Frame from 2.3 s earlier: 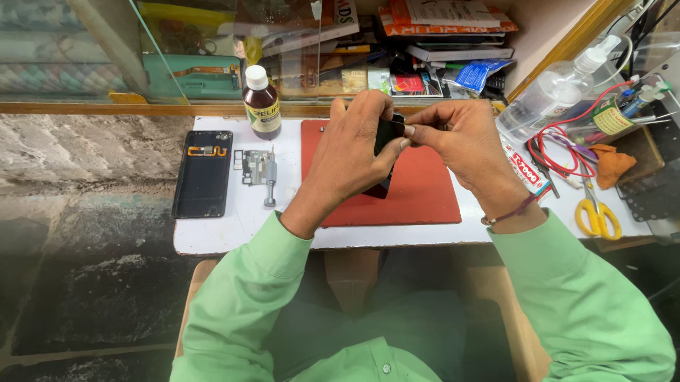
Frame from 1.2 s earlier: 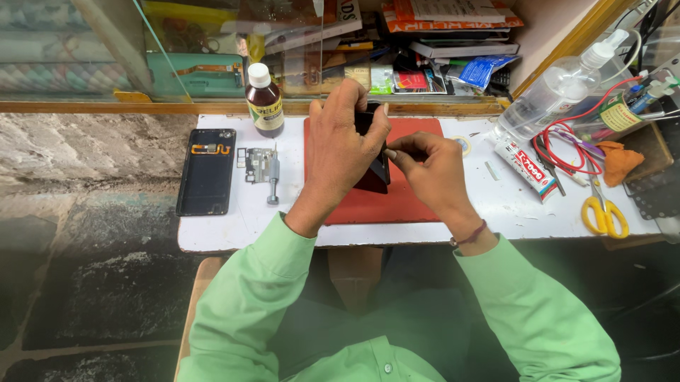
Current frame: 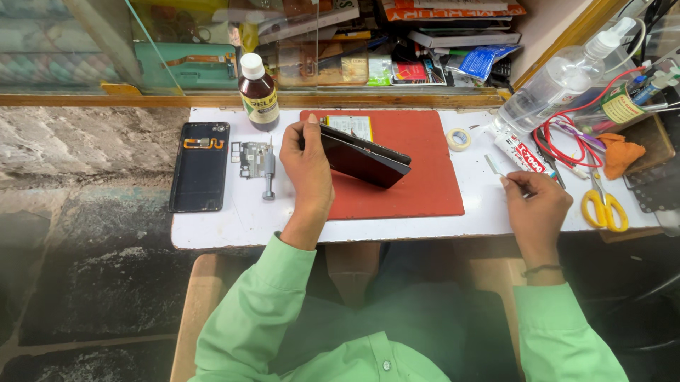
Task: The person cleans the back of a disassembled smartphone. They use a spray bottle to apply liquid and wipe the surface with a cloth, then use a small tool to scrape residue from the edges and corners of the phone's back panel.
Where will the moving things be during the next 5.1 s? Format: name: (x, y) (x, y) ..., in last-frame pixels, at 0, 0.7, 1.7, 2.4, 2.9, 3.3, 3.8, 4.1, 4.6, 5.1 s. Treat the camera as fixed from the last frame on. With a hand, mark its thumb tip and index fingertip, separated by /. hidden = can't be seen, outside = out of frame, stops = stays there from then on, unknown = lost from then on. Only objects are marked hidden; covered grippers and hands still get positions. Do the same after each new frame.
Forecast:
smartphone mid-frame chassis: (361, 146) (355, 153) (356, 157) (356, 160) (356, 163) (362, 165) (368, 164) (368, 165) (369, 175) (367, 175)
phone display panel with silver back and orange flex cable: (359, 160) (357, 166) (359, 168) (355, 173) (350, 182) (348, 189) (359, 205) (380, 216) (397, 165) (383, 143)
left hand: (309, 118)/(319, 127) (313, 127)/(322, 136) (312, 128)/(320, 138) (309, 141)/(319, 131) (307, 159)/(313, 126) (304, 154)/(315, 129) (320, 155)/(324, 135) (325, 155)/(326, 134) (369, 174)/(360, 155) (372, 145)/(372, 121)
right hand: (505, 180)/(511, 175) (395, 173)/(406, 159) (395, 180)/(405, 168) (394, 188)/(404, 179) (394, 200)/(399, 194) (395, 212)/(399, 207) (406, 228)/(410, 231) (419, 244)/(423, 246) (407, 217)/(410, 218) (406, 163)/(412, 140)

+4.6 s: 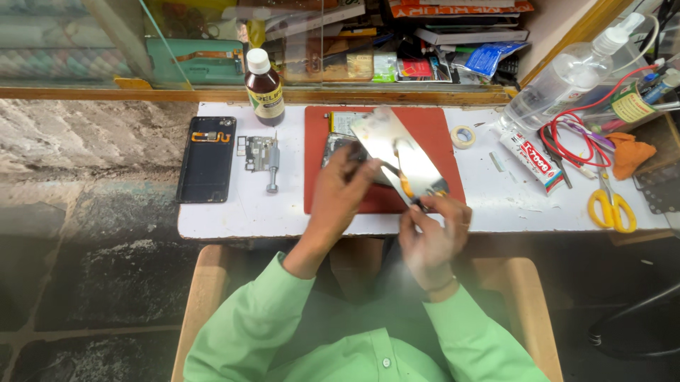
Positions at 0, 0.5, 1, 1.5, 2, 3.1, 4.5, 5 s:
phone display panel with silver back and orange flex cable: (401, 157) (387, 135) (391, 137) (383, 140) (368, 128) (414, 129) (586, 143) (594, 154)
left hand: (373, 166)/(364, 147) (377, 137)/(377, 113) (371, 131)/(380, 115) (386, 148)/(393, 128) (352, 132)/(393, 125) (385, 147)/(376, 102) (345, 157)/(328, 119) (349, 182)/(326, 119)
right hand: (410, 209)/(413, 210) (411, 155)/(417, 132) (408, 160)/(415, 134) (373, 201)/(392, 151) (366, 193)/(369, 172) (426, 171)/(450, 131) (563, 174)/(590, 156) (431, 194)/(448, 165)

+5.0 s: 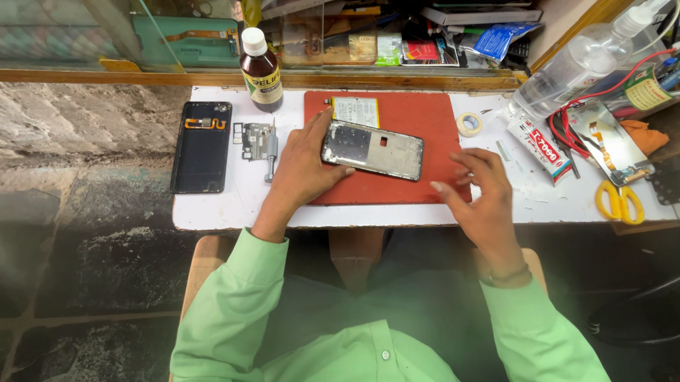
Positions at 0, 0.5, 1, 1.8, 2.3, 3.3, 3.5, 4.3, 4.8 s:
smartphone mid-frame chassis: (373, 150) (378, 161) (376, 169) (374, 173) (373, 172) (384, 169) stops
white phone battery with yellow edges: (356, 111) (356, 111) (356, 116) (493, 183) (486, 178) stops
small thin metal blade: hidden hidden hidden hidden hidden hidden (515, 175) (524, 180) (526, 215)
left hand: (350, 173)/(327, 106) (350, 189)/(329, 122) (351, 194)/(332, 138) (349, 194)/(330, 137) (350, 196)/(330, 132) (358, 196)/(344, 139) (360, 190)/(342, 140) (314, 161)/(315, 151) (329, 169)/(320, 149)
right hand: (437, 186)/(454, 155) (408, 190)/(426, 120) (359, 130)/(356, 100) (507, 180)/(515, 164) (502, 168)/(510, 168) (534, 170)/(539, 163) (522, 175)/(525, 170) (535, 186)/(534, 180) (530, 231)/(535, 220)

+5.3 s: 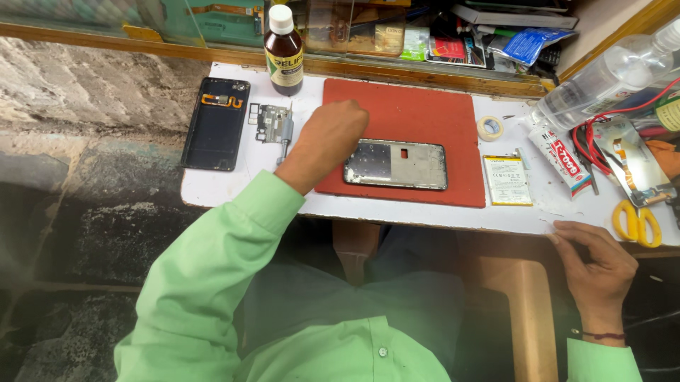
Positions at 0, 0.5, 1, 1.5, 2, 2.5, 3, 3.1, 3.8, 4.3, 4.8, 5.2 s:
smartphone mid-frame chassis: (395, 164) (395, 164) (395, 164) (395, 164) (404, 168) (409, 153) (409, 154) (409, 154) (408, 154) (408, 156) (406, 155) (402, 167)
small thin metal blade: (546, 222) hidden hidden hidden (426, 157) (386, 139) (366, 134) (365, 134) (379, 135) (409, 129) (389, 133) hidden
left hand: (347, 129)/(349, 131) (272, 111)/(267, 111) (273, 108)/(272, 107) (348, 156)/(328, 114) (371, 164)/(351, 142) (375, 151)/(375, 135) (368, 147)/(375, 135) (368, 147)/(376, 137) (371, 151)/(376, 136) (373, 151)/(373, 136) (371, 151)/(373, 135) (365, 144)/(365, 133)
right hand: (554, 236)/(560, 233) (554, 233)/(559, 233) (542, 225)/(545, 228) (522, 206)/(527, 202) (431, 166)/(436, 159) (393, 142)/(398, 140) (375, 139)/(377, 136) (375, 139)/(378, 136) (387, 138)/(388, 137) (416, 134)/(418, 134) (396, 139)/(398, 139) (458, 147)/(463, 148)

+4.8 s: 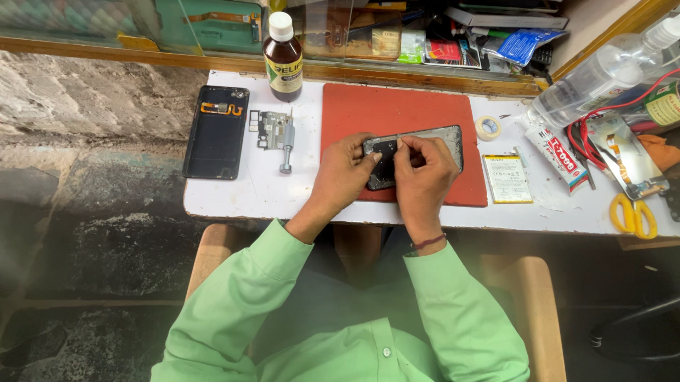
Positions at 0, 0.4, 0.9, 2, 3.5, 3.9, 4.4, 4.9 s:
smartphone mid-frame chassis: (412, 158) (408, 170) (402, 173) (404, 172) (404, 140) (406, 142) (408, 145) (416, 144)
clear spray bottle: (598, 77) (598, 77) (598, 77) (598, 77) (591, 147) (443, 199) (464, 209) (512, 229)
small thin metal blade: (398, 138) hidden hidden hidden (459, 155) stops
left hand: (379, 155)/(379, 139) (373, 149)/(371, 138) (365, 148)/(363, 148) (388, 148)/(387, 143) (380, 120)/(381, 103) (391, 127)/(393, 105) (391, 125)/(394, 104) (383, 121)/(388, 97)
right hand: (403, 144)/(406, 144) (464, 149)/(469, 150) (445, 158)/(450, 159) (450, 161)/(453, 160) (623, 109)/(664, 75) (430, 144)/(433, 102) (440, 150)/(440, 115) (499, 171)/(500, 139)

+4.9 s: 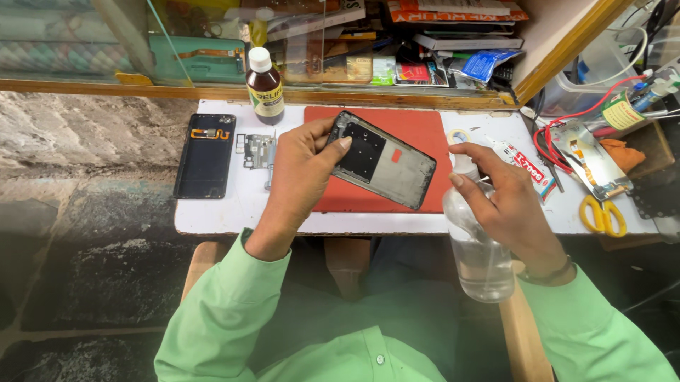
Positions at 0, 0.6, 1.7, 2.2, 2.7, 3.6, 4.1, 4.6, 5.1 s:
smartphone mid-frame chassis: (381, 159) (379, 150) (373, 162) (357, 165) (375, 169) stops
clear spray bottle: (477, 233) (441, 268) (415, 227) (562, 110) (541, 84) (545, 94) stops
orange cloth: (624, 156) (624, 156) (624, 156) (624, 156) (624, 156) (624, 156) (624, 156) (624, 156) (608, 152)
left hand: (347, 140)/(352, 118) (343, 136)/(346, 122) (342, 168)/(343, 137) (328, 168)/(327, 146) (357, 191)/(325, 153) (408, 206)/(387, 164) (352, 191)/(337, 150) (350, 193)/(334, 146) (344, 194)/(329, 146)
right hand: (456, 179)/(456, 150) (419, 215)/(416, 184) (392, 169)/(390, 136) (658, 54)/(627, 51) (580, 39)/(620, 4) (526, 105)/(583, 72) (447, 204)/(449, 191) (458, 215)/(458, 200) (609, 155)/(618, 155)

